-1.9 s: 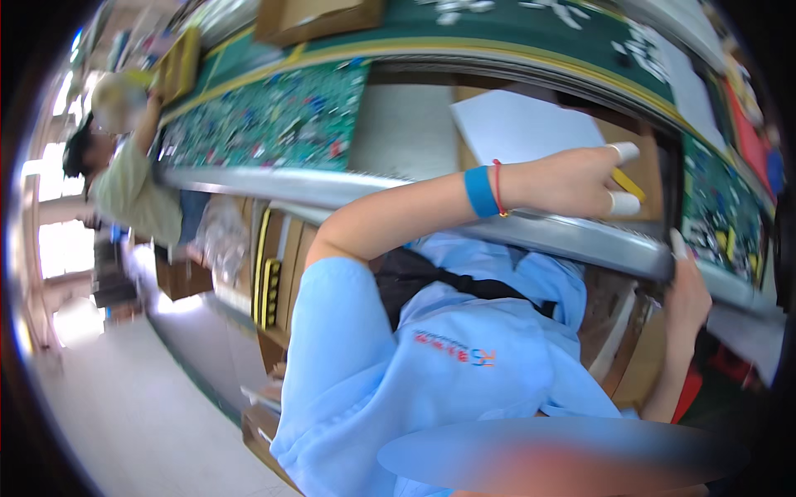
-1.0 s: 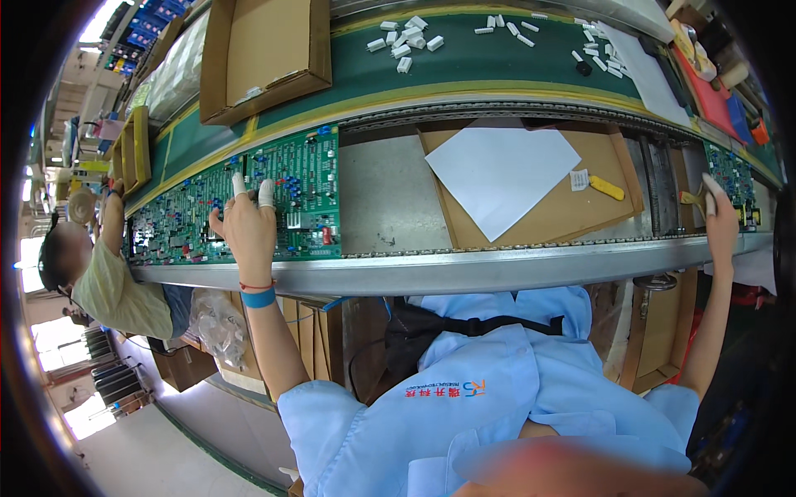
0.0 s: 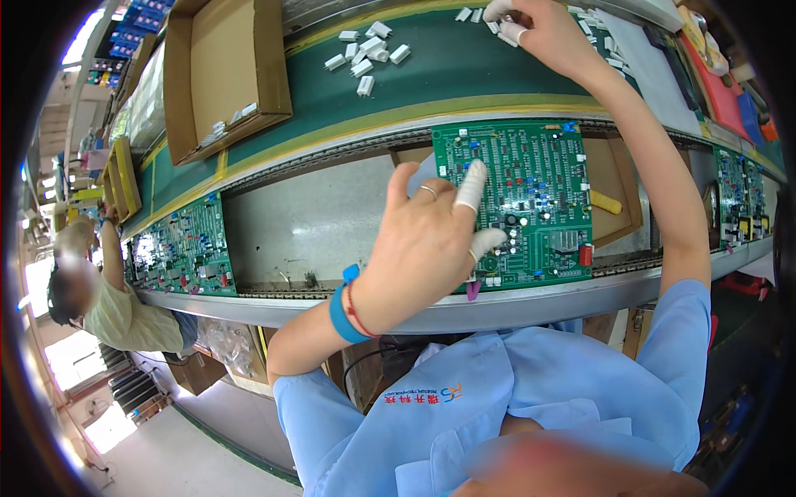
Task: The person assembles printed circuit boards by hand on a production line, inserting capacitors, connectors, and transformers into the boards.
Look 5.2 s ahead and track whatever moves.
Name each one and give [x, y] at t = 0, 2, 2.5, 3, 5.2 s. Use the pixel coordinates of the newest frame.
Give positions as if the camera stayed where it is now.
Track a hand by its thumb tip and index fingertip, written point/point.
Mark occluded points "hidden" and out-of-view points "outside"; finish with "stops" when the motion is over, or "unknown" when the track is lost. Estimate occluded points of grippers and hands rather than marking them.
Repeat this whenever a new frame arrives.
long white connector: [495, 25] [485, 130] stops
small black block component: hidden hidden hidden [658, 45] [485, 246]
left hand: [492, 235]/[476, 163] [443, 258]/[428, 264] [431, 252]/[398, 264] [402, 216]/[393, 215] [228, 99]/[234, 82]

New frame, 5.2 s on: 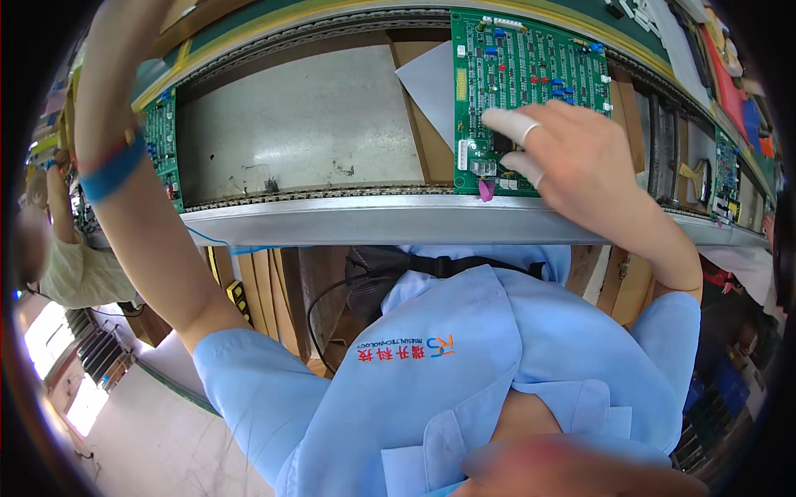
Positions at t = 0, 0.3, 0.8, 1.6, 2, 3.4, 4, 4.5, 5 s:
silver finned heat sink: hidden [437, 103] [465, 106] [479, 140] [489, 142] [486, 154] stops
blue-black cylindrical capacitor: hidden hidden hidden hidden hidden outside outside [545, 153] [507, 166]
left hand: outside [442, 130]/[425, 84] [442, 123]/[449, 102] [448, 163]/[452, 131] [447, 156]/[466, 132] outside outside [372, 135]/[375, 100] [364, 167]/[369, 141]
right hand: [518, 156]/[497, 121] [561, 119]/[552, 74] [615, 98]/[619, 75] [609, 98]/[613, 76] [616, 90]/[617, 67] outside outside [563, 159]/[554, 144] [545, 183]/[526, 163]

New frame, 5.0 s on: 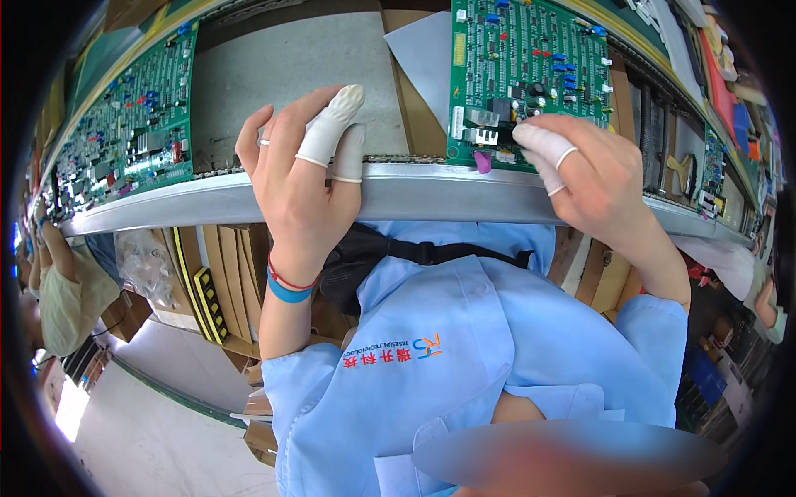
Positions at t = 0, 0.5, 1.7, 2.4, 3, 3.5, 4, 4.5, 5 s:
small white connector: hidden hidden hidden hidden [530, 151] [528, 150] [519, 151] [509, 152] [509, 152]
yellow and black transformer: hidden hidden hidden [204, 276] [189, 281] [189, 266] [207, 230] [242, 139] [269, 142]
left hand: [347, 129]/[356, 97] [323, 158]/[329, 131] [201, 280]/[192, 273] [207, 281]/[197, 274] [187, 279]/[181, 275] [173, 274]/[166, 251] [198, 268]/[184, 210] [242, 184]/[221, 99] [275, 175]/[248, 96]
right hand: [542, 156]/[526, 132] [556, 134]/[528, 111] [660, 75]/[661, 60] outside [542, 154]/[542, 140] [539, 151]/[540, 143] [555, 180]/[559, 167] [625, 226]/[630, 223] [614, 229]/[616, 230]

